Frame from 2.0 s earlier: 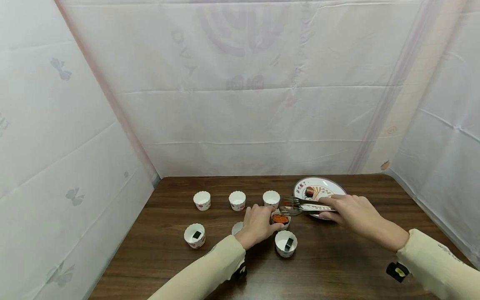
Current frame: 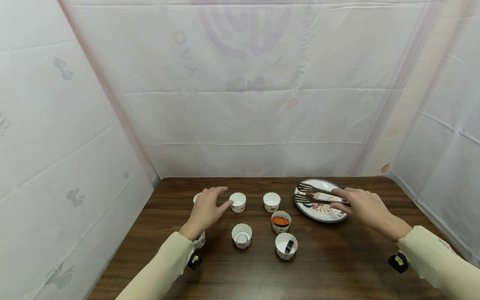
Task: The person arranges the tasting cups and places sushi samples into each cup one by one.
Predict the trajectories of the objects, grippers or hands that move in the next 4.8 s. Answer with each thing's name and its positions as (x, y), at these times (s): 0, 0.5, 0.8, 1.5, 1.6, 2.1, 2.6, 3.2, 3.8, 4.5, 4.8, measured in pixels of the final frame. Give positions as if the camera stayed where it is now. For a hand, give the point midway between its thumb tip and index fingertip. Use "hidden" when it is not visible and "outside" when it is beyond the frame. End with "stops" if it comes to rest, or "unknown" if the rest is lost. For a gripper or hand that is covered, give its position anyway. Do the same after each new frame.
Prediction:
metal serving tongs: (321, 196) (328, 193) (332, 193) (341, 196) (342, 196) (346, 199) (346, 199) (347, 199) stops
left hand: (224, 196) (204, 194) (197, 195) (192, 199) stops
right hand: (326, 201) (332, 198) (336, 198) (345, 199) (346, 199) (350, 202) (350, 204) (353, 204) stops

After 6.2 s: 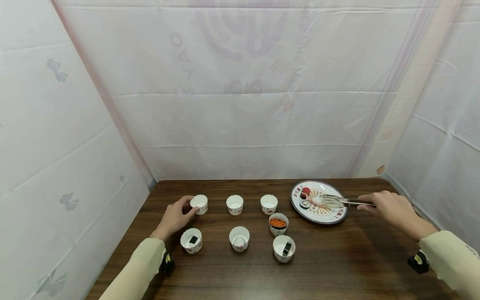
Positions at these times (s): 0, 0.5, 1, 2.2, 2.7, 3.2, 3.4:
metal serving tongs: (348, 201) (348, 202) (349, 201) (349, 196) (342, 190) (327, 185) (320, 184)
pink shrimp sushi: (316, 200) (316, 200) (316, 201) (318, 195) (311, 190) (295, 187) (288, 188)
right hand: (354, 205) (354, 205) (353, 205) (356, 200) (349, 192) (333, 186) (326, 186)

